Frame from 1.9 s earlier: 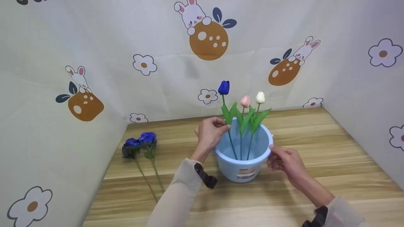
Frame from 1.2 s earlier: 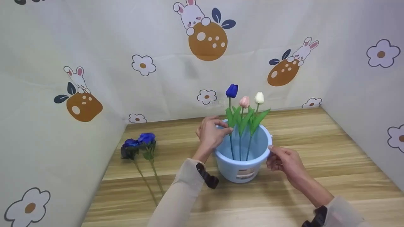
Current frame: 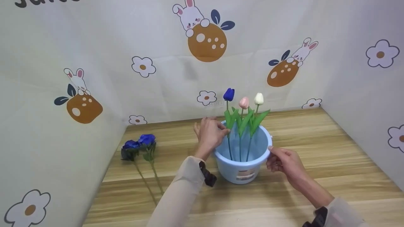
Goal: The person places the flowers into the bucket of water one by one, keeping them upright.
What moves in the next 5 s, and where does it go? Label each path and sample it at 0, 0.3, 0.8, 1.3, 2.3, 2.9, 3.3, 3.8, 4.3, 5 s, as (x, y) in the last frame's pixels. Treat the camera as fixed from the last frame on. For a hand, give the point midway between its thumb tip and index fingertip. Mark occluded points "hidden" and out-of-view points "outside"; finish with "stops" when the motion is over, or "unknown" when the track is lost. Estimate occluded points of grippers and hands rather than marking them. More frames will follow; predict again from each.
left hand: (225, 133) (225, 132) (224, 133) (224, 134) (218, 123) (207, 122) (196, 126) (178, 133) (166, 139) (154, 150)

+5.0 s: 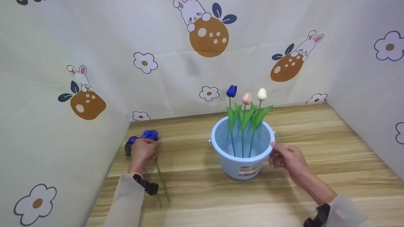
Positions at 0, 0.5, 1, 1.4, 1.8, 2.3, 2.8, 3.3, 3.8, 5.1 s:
bright blue rose with green stem: (155, 160) (155, 160) (155, 160) (155, 160) (155, 160) (155, 160) (155, 160) (154, 152) (154, 152) (157, 149)
left hand: (156, 145) (152, 157) (150, 161) (153, 161) (154, 164) (150, 162) (150, 165) (150, 164) (152, 164) (156, 156)

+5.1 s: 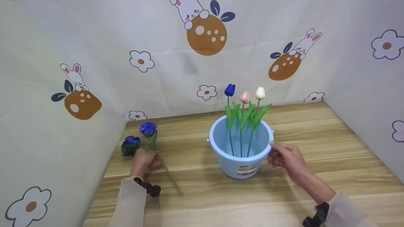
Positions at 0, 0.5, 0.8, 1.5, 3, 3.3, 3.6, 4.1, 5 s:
bright blue rose with green stem: (156, 151) (157, 146) (160, 141) (165, 135) (174, 126) (175, 124) (176, 121) (178, 118) (182, 113)
left hand: (154, 156) (155, 150) (157, 145) (162, 137) (172, 127) (172, 125) (174, 122) (176, 120) (179, 115)

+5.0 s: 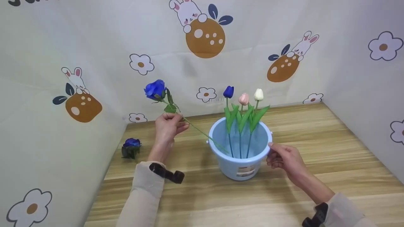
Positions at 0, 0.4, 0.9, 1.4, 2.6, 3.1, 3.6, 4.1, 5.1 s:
bright blue rose with green stem: (181, 115) (182, 114) (185, 114) (189, 115) (202, 115) (209, 116) (210, 117) (214, 119) (221, 122)
left hand: (178, 117) (180, 116) (182, 116) (186, 117) (200, 117) (206, 120) (208, 121) (213, 124) (219, 126)

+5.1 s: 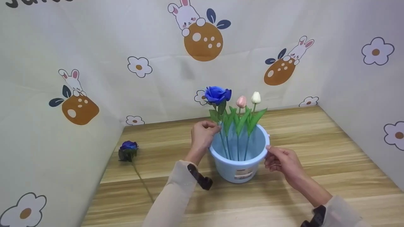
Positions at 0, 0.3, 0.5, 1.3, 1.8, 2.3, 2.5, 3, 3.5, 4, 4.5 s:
left hand: (216, 129) (217, 130) (217, 131) (215, 132) (212, 130) (200, 124) (194, 125) (184, 129) (169, 135) (159, 140) (147, 148)

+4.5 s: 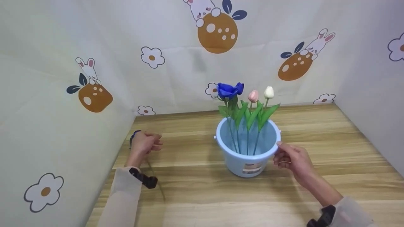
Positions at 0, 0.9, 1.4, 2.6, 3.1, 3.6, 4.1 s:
dark blue rose with dark leaves: (148, 161) (148, 161) (148, 161) (141, 154) (146, 153) (154, 149) (154, 143)
left hand: (157, 138) (141, 159) (143, 165) (144, 164) (150, 159) (154, 153) (157, 146)

